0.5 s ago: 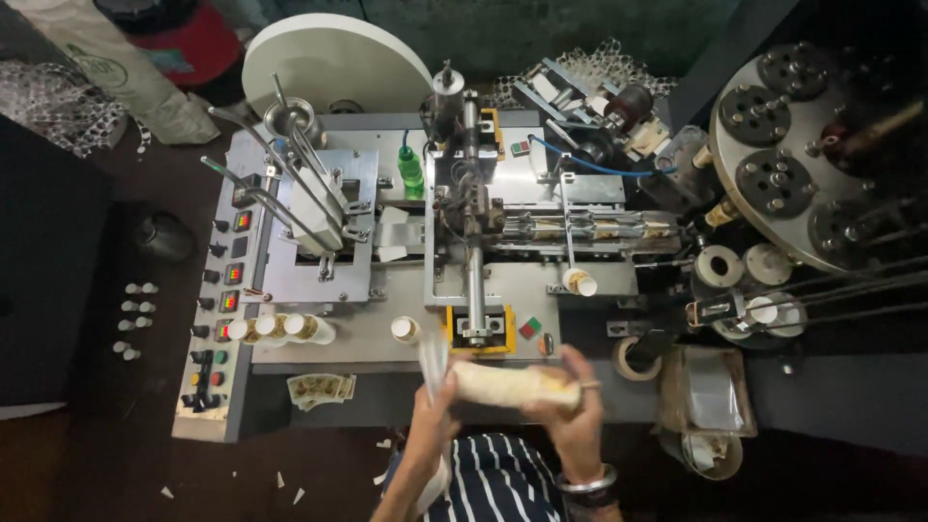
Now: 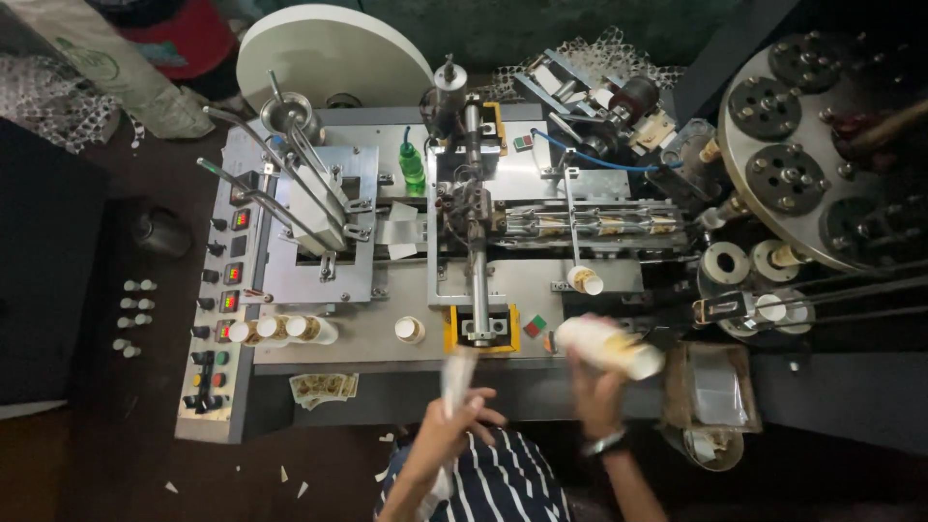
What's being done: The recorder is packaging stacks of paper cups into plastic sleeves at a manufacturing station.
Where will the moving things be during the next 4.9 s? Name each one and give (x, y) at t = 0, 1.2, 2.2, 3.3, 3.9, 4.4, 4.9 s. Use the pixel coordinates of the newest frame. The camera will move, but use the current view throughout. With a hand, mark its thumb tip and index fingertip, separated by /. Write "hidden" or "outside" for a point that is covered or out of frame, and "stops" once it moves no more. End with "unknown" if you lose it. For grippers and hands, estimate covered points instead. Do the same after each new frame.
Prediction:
clear plastic sleeve: (455, 389) (339, 421) (311, 435) (269, 455) (275, 455) (330, 447) (300, 450)
stack of nested paper cups: (609, 348) (500, 358) (379, 390) (296, 449) (307, 434) (356, 409) (328, 421)
printed paper cup: (409, 329) (409, 329) hidden hidden (348, 345) (367, 368) (383, 336)
short stack of paper cups: hidden hidden hidden (376, 331) (341, 315) stops
left hand: (475, 399)/(488, 392) (359, 405)/(375, 400) (323, 425)/(354, 404) (285, 465)/(307, 422) (292, 450)/(318, 409) (335, 415)/(362, 414) (312, 422)/(334, 411)
right hand: (564, 349)/(588, 324) (450, 355)/(468, 327) (382, 377)/(401, 345) (365, 346)/(386, 318) (364, 353)/(385, 323) (345, 415)/(354, 391) (389, 345)/(409, 319)

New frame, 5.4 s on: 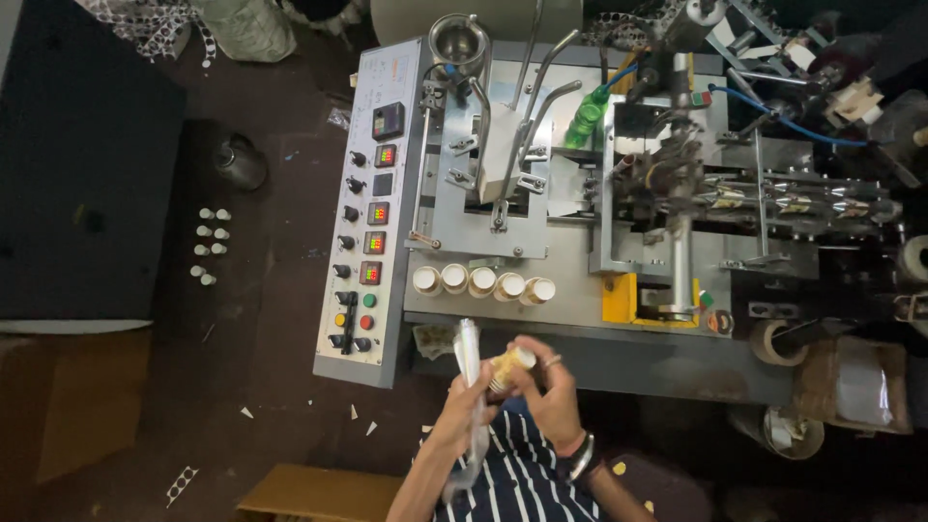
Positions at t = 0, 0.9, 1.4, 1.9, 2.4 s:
clear plastic sleeve: (471, 389) (495, 323) (499, 313) (504, 304) (521, 347)
stack of nested paper cups: (510, 368) (557, 301) (575, 250) stops
left hand: (484, 364)/(499, 360) (511, 337)/(514, 330) unknown
right hand: (518, 368)/(527, 331) (546, 308)/(561, 283) (574, 283)/(582, 255) (580, 311)/(575, 304) (571, 329)/(566, 340)

